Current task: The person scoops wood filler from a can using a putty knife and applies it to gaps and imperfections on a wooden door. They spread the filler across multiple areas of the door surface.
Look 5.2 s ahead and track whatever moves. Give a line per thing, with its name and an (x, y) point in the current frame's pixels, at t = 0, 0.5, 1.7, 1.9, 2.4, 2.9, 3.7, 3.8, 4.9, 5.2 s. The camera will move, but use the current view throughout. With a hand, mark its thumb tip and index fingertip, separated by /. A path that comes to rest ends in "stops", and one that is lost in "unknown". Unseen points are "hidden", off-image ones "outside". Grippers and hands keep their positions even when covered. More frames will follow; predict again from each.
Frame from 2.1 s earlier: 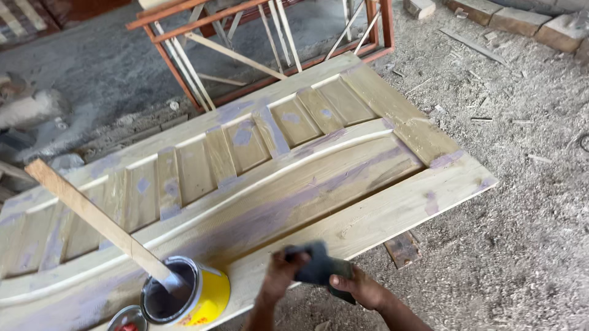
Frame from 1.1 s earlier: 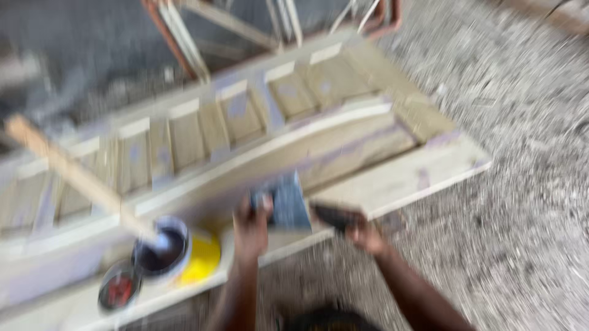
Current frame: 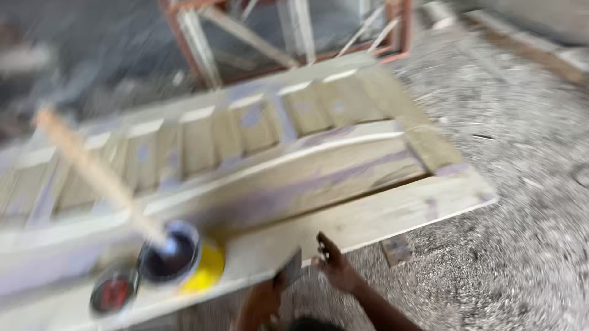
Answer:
dark metal putty scraper: (290, 269) (194, 317) (114, 226) (121, 232) (107, 252) (111, 213) (28, 250) (70, 241) (111, 236) (100, 238)
dark metal putty scraper: (324, 248) (250, 284) (200, 323) outside outside outside (153, 262) (149, 267) (156, 263) (134, 290)
long wooden stirring stick: (103, 179) (103, 179) (104, 165) (107, 178) (100, 188) (85, 143) outside (58, 135) (142, 168) (149, 237)
left hand: (278, 273)/(276, 272) outside/(191, 323) (146, 203)/(148, 206) (148, 208)/(157, 207) (140, 228)/(145, 223) (142, 194)/(147, 199) (58, 227)/(77, 224) (102, 222)/(110, 221) (131, 224)/(145, 221) (103, 229)/(137, 222)
right hand: (315, 255)/(320, 227) (258, 280)/(242, 273) outside/(196, 322) outside outside outside (147, 273)/(163, 267) (148, 277)/(164, 271) (152, 278)/(166, 268) (135, 299)/(146, 282)

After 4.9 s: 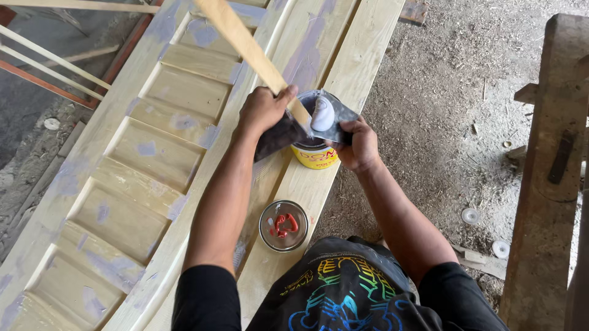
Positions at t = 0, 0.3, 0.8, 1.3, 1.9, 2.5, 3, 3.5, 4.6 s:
dark metal putty scraper: (278, 138) (264, 163) (339, 219) (282, 252) (274, 269) (236, 239) (256, 247) (365, 233) (338, 239)
dark metal putty scraper: (331, 120) (345, 142) (369, 178) (340, 243) (338, 254) (327, 264) (296, 243) (421, 275) (408, 253)
long wooden stirring stick: (247, 46) (303, 119) stops
round metal lid with red hardener: (283, 225) (283, 225) (283, 225) (283, 225) (283, 225) (283, 225) (282, 223) (424, 244) (384, 220)
left hand: (295, 91)/(289, 101) (268, 137)/(271, 130) (328, 222)/(326, 216) (280, 270)/(283, 257) (271, 285)/(278, 268) (232, 237)/(234, 234) (266, 235)/(276, 235) (372, 225)/(380, 217) (335, 232)/(337, 220)
right hand: (345, 126)/(342, 113) (357, 139)/(345, 129) (379, 170)/(374, 162) (354, 240)/(351, 226) (351, 253)/(348, 240) (340, 262)/(326, 244) (310, 239)/(299, 229) (442, 285)/(426, 253) (427, 247)/(390, 225)

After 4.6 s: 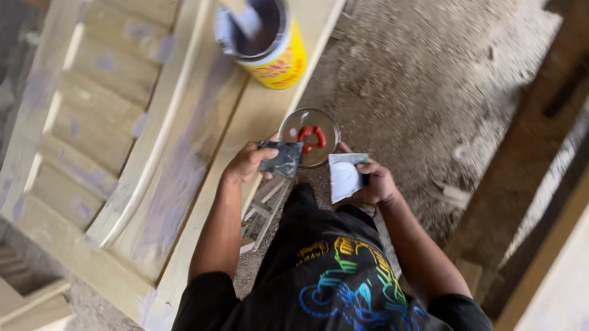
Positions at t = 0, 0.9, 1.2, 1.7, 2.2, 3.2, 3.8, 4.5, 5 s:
dark metal putty scraper: (282, 158) (220, 166) (229, 166) (211, 159) (221, 173) (213, 178) (167, 175) (199, 164) (180, 162)
dark metal putty scraper: (348, 177) (275, 174) (275, 173) (256, 165) (244, 159) (229, 146) (209, 160) (232, 161) (223, 155)
round metal lid with red hardener: (310, 137) (211, 155) stops
left hand: (275, 151)/(286, 140) (224, 180)/(229, 164) (231, 183)/(238, 165) (206, 165)/(215, 157) (207, 180)/(221, 172) (210, 186)/(222, 172) (172, 202)/(167, 184) (200, 176)/(214, 165) (182, 185)/(183, 159)
right hand: (363, 171)/(338, 148) (289, 170)/(287, 168) (290, 168)/(287, 169) (269, 164)/(268, 154) (255, 158)/(251, 150) (238, 141)/(237, 129) (229, 148)/(222, 138) (253, 152)/(249, 145) (246, 146)/(233, 139)

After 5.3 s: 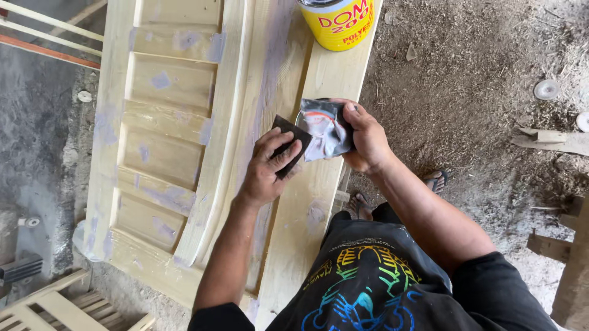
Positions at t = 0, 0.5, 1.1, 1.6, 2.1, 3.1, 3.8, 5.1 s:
dark metal putty scraper: (291, 143) (318, 126) (313, 131) (314, 137) (305, 148) (369, 136) outside hidden
dark metal putty scraper: (326, 129) (325, 117) (351, 112) (332, 121) (394, 127) (398, 118) outside hidden
left hand: (300, 164)/(299, 142) (315, 136)/(322, 113) (309, 137)/(316, 123) (318, 168)/(316, 140) (300, 162)/(310, 143) (373, 149)/(384, 124) outside unknown
right hand: (350, 101)/(332, 98) (342, 101)/(329, 93) (373, 88)/(362, 85) (353, 102)/(333, 99) (419, 116)/(404, 104) (427, 112)/(415, 104) outside unknown

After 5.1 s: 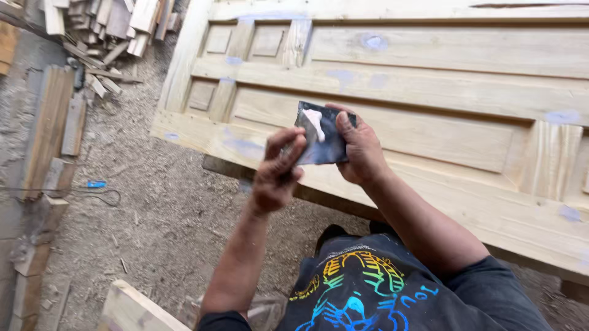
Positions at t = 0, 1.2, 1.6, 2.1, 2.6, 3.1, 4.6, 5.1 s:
dark metal putty scraper: (302, 143) (320, 78) (352, 73) (417, 91) (381, 84) (367, 98) outside (514, 41)
dark metal putty scraper: (325, 133) (351, 88) (401, 93) (420, 69) (398, 77) (405, 102) (586, 31) outside
left hand: (307, 167)/(307, 142) (325, 113)/(332, 70) (343, 88)/(360, 70) (409, 114)/(439, 102) (371, 125)/(385, 88) (356, 112)/(371, 96) outside (509, 60)/(536, 33)
right hand: (345, 113)/(328, 107) (385, 68)/(367, 58) (435, 72)/(425, 54) (451, 55)/(444, 39) (440, 60)/(424, 42) (439, 107)/(440, 89) outside outside

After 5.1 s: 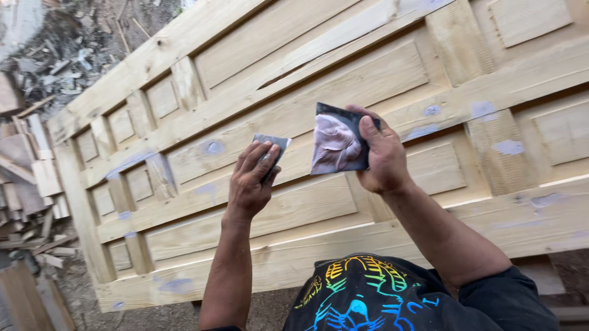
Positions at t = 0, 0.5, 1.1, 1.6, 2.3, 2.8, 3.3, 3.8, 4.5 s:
dark metal putty scraper: (271, 154) (332, 145) (345, 88) (357, 44) (308, 67) (270, 88) (321, 104) (288, 83) (256, 97)
dark metal putty scraper: (341, 140) (409, 107) (437, 47) (467, 72) (442, 92) (414, 95) (336, 76) (368, 54) (405, 83)
left hand: (280, 163)/(278, 143) (327, 160)/(339, 139) (342, 98)/(350, 80) (364, 62)/(371, 34) (314, 87)/(317, 62) (278, 99)/(277, 79) (326, 123)/(335, 100) (294, 95)/(295, 72) (254, 109)/(254, 94)
right hand: (368, 114)/(350, 105) (437, 96)/(423, 81) (472, 34)/(454, 32) (501, 65)/(486, 51) (472, 86)/(454, 73) (442, 81)/(422, 73) (356, 67)/(345, 61) (395, 36)/(375, 33) (431, 68)/(413, 59)

